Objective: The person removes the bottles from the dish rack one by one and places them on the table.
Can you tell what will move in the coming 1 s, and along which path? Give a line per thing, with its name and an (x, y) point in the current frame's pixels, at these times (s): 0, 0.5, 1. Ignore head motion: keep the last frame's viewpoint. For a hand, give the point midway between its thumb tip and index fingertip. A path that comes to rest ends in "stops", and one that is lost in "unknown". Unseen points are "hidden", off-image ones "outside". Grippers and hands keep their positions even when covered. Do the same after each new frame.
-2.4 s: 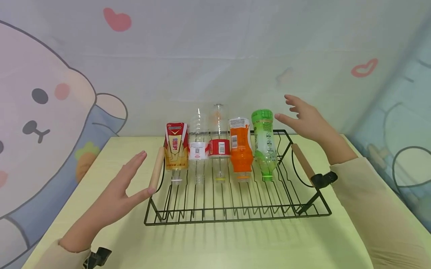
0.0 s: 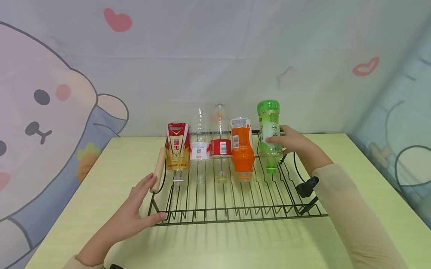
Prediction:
green tea bottle: (270, 134) (267, 112) (247, 114)
left hand: (164, 189) (164, 160) (179, 143)
right hand: (266, 133) (265, 113) (248, 116)

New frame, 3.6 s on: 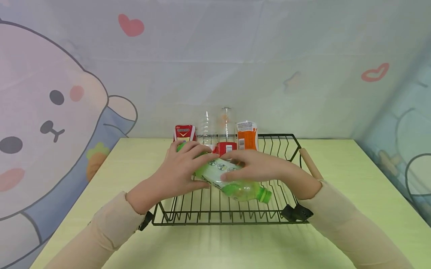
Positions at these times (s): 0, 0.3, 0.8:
green tea bottle: (221, 173) (219, 173) (210, 157)
left hand: (213, 169) (210, 168) (203, 155)
right hand: (218, 167) (216, 165) (226, 137)

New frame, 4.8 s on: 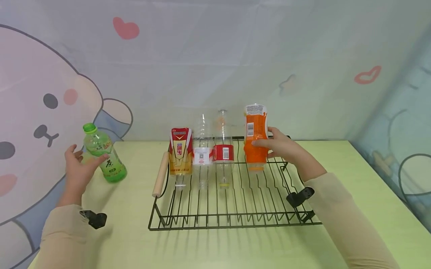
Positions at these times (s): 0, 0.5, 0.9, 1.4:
orange bottle: (256, 137) (261, 130) (259, 131) (249, 140)
left hand: (96, 147) (92, 136) (107, 128) (145, 132)
right hand: (255, 135) (262, 128) (259, 129) (250, 137)

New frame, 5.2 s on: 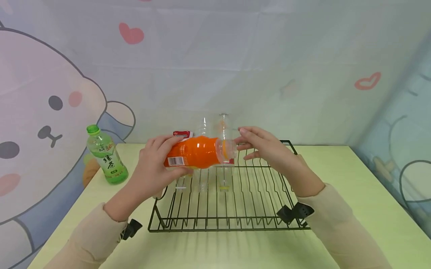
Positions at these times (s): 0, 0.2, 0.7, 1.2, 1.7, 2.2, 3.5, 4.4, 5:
orange bottle: (194, 152) (185, 145) (157, 128) (146, 127) (143, 131) (139, 137) (139, 150) stops
clear bottle with red label: (224, 134) (224, 134) (224, 134) (224, 134) (224, 134) (224, 134) (224, 134) (222, 153) (222, 152)
left hand: (188, 155) (181, 148) (160, 133) (148, 130) (146, 133) (143, 139) (142, 150) (142, 152) (142, 154)
right hand: (234, 132) (234, 132) (233, 132) (232, 134) (230, 140) (228, 143) (226, 150) stops

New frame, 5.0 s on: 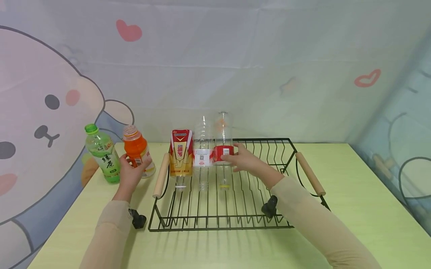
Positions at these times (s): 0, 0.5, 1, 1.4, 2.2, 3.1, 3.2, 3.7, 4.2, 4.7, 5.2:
clear bottle with red label: (224, 150) (229, 139) (234, 133) (238, 132) (232, 151) (227, 175) (228, 177) (225, 183) (222, 188) (220, 188) (213, 184)
left hand: (141, 154) (135, 151) (134, 147) (144, 142) (181, 147) (208, 167) (209, 169) (212, 176) (211, 181) (210, 182) (205, 180)
right hand: (226, 149) (231, 140) (237, 133) (240, 132) (236, 148) (230, 168) (229, 170) (227, 175) (223, 179) (221, 178) (216, 174)

